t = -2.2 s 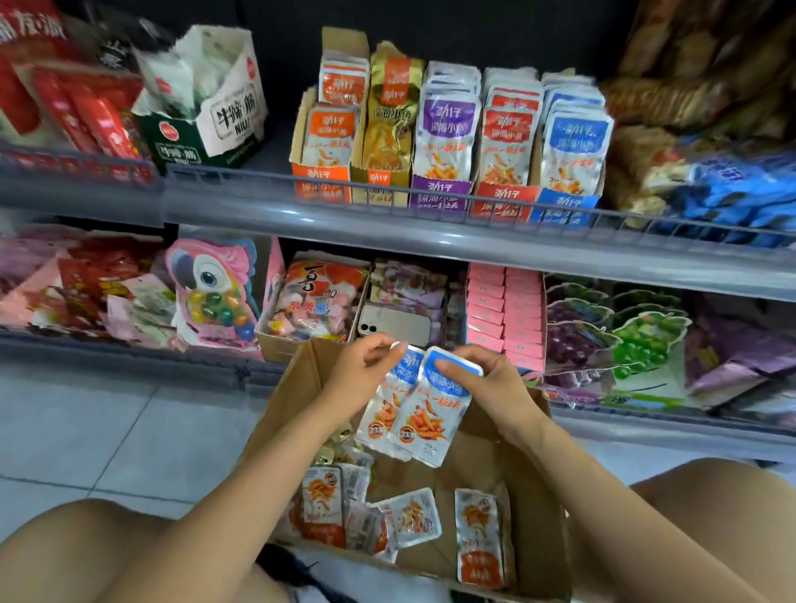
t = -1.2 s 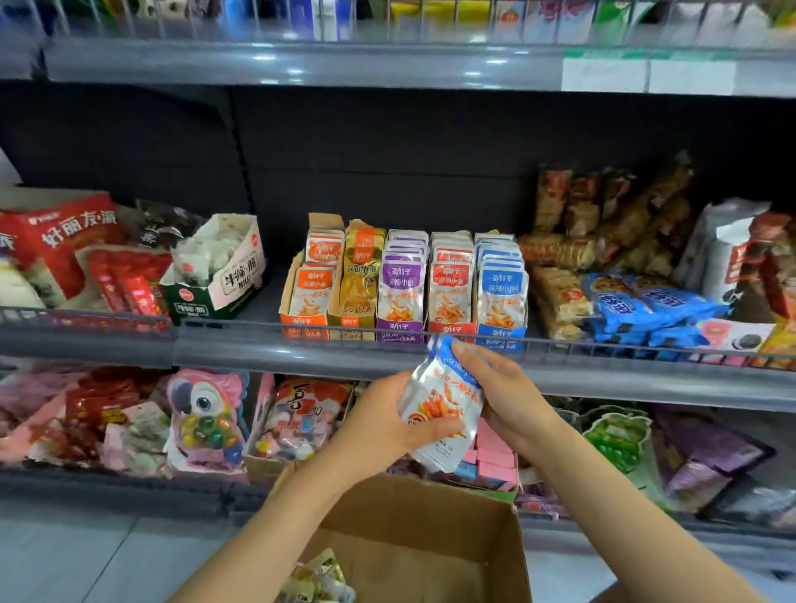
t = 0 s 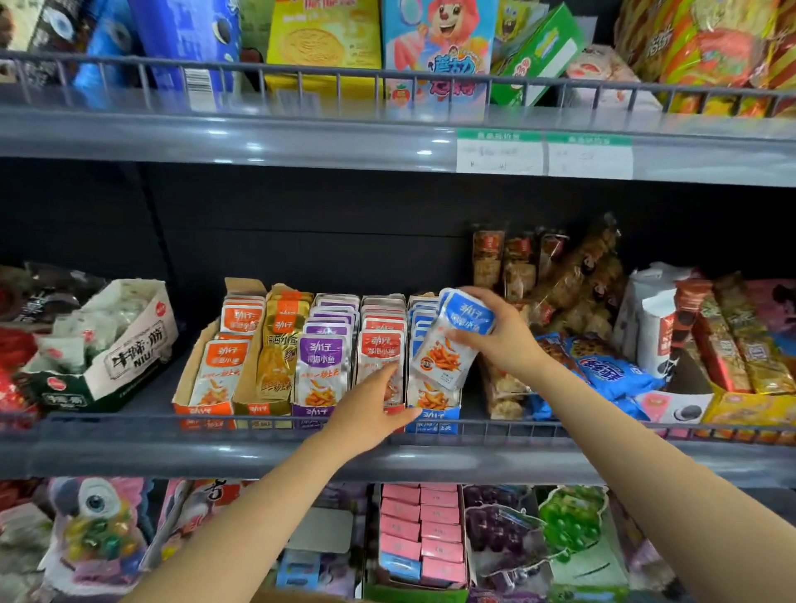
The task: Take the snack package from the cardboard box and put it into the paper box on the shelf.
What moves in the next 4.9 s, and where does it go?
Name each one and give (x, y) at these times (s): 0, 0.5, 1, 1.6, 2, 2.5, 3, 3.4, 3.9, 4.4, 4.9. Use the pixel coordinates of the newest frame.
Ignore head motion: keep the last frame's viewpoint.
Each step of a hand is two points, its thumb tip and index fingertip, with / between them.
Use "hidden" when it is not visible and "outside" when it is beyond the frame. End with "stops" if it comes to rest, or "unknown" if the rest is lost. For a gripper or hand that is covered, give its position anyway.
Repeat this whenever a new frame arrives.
blue and white snack packets: (451, 338) (435, 374) stops
orange and white snack packet: outside outside outside outside outside outside outside (240, 533) (198, 535) (177, 466) (211, 376)
orange and white snack packet: outside outside outside outside outside outside outside outside outside outside (101, 376)
left hand: (424, 406)/(405, 354) (423, 406)/(416, 371) (373, 481)/(363, 421) outside outside outside outside (230, 521)/(248, 494) (227, 513)/(213, 483) (193, 478)/(196, 447) (161, 385)/(179, 374)
right hand: (450, 333)/(456, 294) (427, 381)/(423, 329) (421, 451)/(421, 390) outside outside outside outside/(312, 587) (297, 514)/(300, 491) (218, 481)/(239, 406) (211, 403)/(212, 374) (221, 358)/(247, 325)

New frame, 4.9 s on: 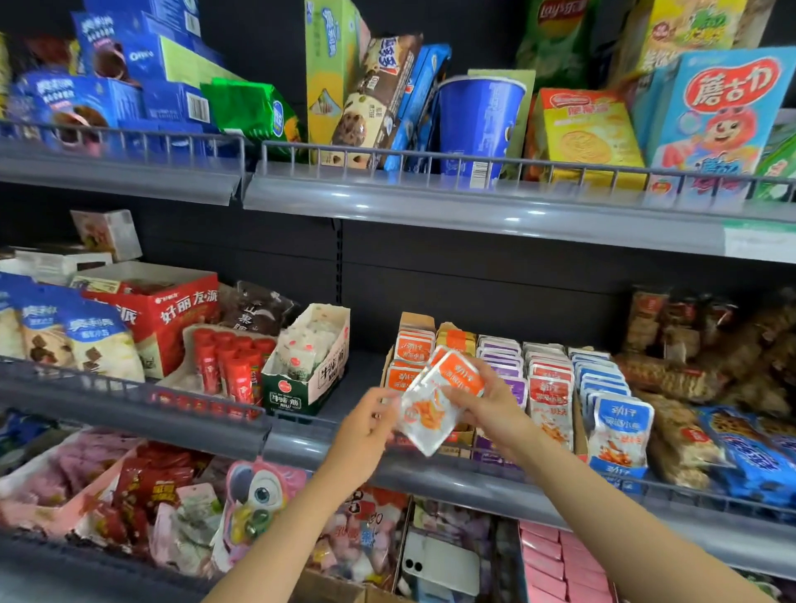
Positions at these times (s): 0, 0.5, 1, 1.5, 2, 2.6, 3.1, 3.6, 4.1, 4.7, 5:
orange and white snack packet: (437, 400) (405, 396) stops
orange and white snack packet: (428, 393) (403, 392) hidden hidden hidden hidden hidden hidden hidden hidden hidden
orange and white snack packet: outside outside outside outside outside outside outside outside outside (513, 510) (533, 464)
orange and white snack packet: hidden hidden hidden hidden hidden outside outside outside outside (493, 500) (517, 458)
left hand: (397, 402)/(403, 395) (389, 399)/(387, 379) (394, 418)/(395, 395) outside outside outside outside outside outside/(469, 597) (484, 481)/(496, 488) (493, 444)/(499, 442)
right hand: (442, 386)/(452, 359) (401, 385)/(406, 354) (419, 386)/(422, 353) outside outside outside outside outside (504, 596)/(510, 542) (527, 486)/(507, 477) (546, 442)/(540, 426)

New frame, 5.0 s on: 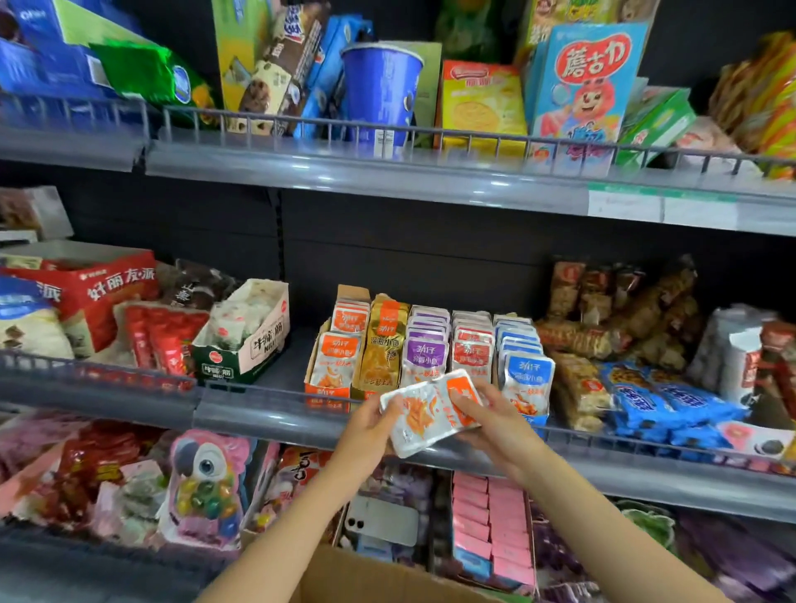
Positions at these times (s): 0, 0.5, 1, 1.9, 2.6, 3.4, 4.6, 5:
orange and white snack packet: (433, 412) (353, 326) (336, 364) stops
orange and white snack packet: (424, 409) (350, 324) (334, 363) hidden hidden hidden hidden hidden
purple and white snack packet: outside outside outside outside outside (402, 484) (424, 367) (424, 367)
left hand: (401, 397)/(409, 396) (314, 363)/(305, 349) (318, 372)/(316, 348) outside outside (372, 463)/(378, 458) (412, 438)/(406, 399) outside
right hand: (450, 393)/(449, 380) (361, 303)/(368, 286) (330, 351)/(333, 323) outside outside (420, 488)/(414, 482) (443, 385)/(449, 346) outside

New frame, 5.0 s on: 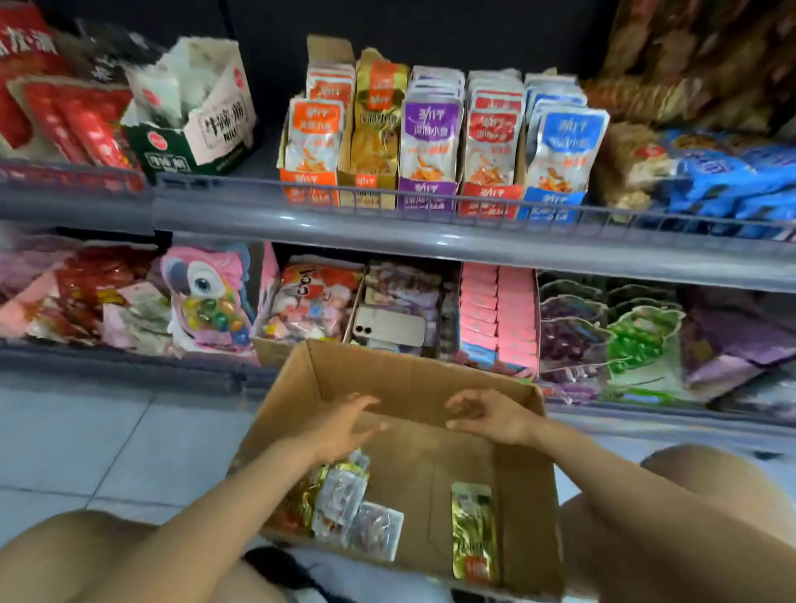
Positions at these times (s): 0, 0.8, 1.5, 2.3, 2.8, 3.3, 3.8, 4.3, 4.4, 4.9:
gold snack packet: (473, 532) (458, 517) (412, 402) (390, 271) (354, 245) (316, 217) (331, 173) (347, 156) (345, 163) (347, 163)
purple and white snack packet: (340, 496) (348, 482) (370, 392) (335, 285) (348, 258) (361, 230) (383, 178) (404, 158) (408, 152) (431, 135)
left hand: (389, 424)/(383, 398) (355, 471)/(355, 467) (390, 380)/(376, 365) (362, 280)/(356, 271) (370, 210)/(370, 214) (361, 254)/(367, 231) (377, 219)/(367, 193) (388, 203)/(376, 176) (382, 206)/(370, 179) (370, 196)/(358, 171)
right hand: (456, 430)/(454, 416) (444, 490)/(443, 484) (423, 409)/(440, 401) (390, 270)/(402, 258) (369, 192)/(360, 219) (354, 227)/(362, 175) (389, 175)/(404, 134) (416, 158)/(421, 138) (419, 145)/(434, 115) (433, 140)/(440, 89)

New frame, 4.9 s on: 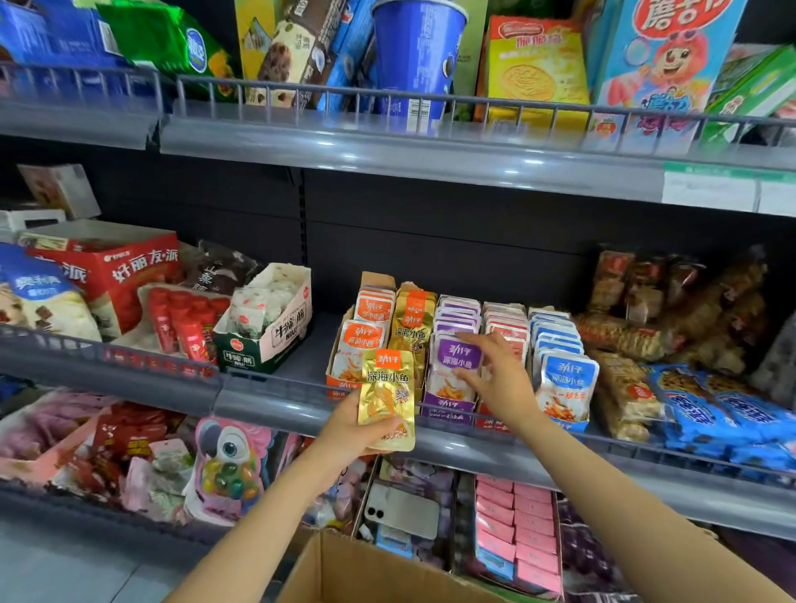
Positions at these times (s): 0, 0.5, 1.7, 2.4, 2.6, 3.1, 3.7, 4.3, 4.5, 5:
gold snack packet: (387, 399) (399, 381) (408, 349) (409, 337) stops
left hand: (402, 420)/(394, 395) (410, 408)/(407, 389) (388, 380)/(383, 351) (358, 531)/(343, 477) outside/(289, 553) outside/(285, 599) outside/(272, 563) outside/(391, 601) outside (357, 567)/(388, 574)
right hand: (455, 369)/(462, 330) (407, 349)/(404, 320) (408, 328)/(409, 314) (400, 485)/(390, 444) outside/(365, 579) outside outside (437, 581)/(424, 565) (438, 585)/(437, 581) (452, 575)/(428, 568)

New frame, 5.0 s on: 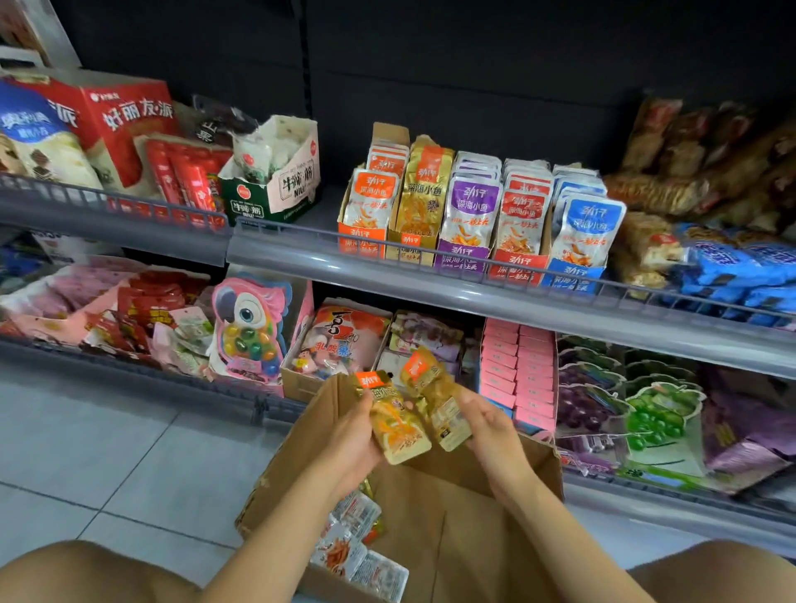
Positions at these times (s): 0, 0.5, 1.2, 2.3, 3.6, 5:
pair of gold snack packets: (414, 409) (411, 394) (411, 219) (418, 202) (422, 196) (422, 196)
orange and white snack packet: (356, 513) (356, 513) hidden hidden (358, 510) (393, 452)
gold snack packet: hidden (359, 487) (359, 487) (359, 487) (359, 487) (397, 459)
left hand: (371, 389)/(399, 399) (420, 380)/(422, 364) (413, 233)/(422, 230) (401, 229)/(388, 178) (364, 497)/(355, 485) (390, 463)/(386, 457)
right hand: (459, 393)/(436, 388) (423, 361)/(425, 329) (431, 208)/(411, 194) (414, 191)/(421, 159) (400, 509)/(403, 487) (417, 465)/(416, 452)

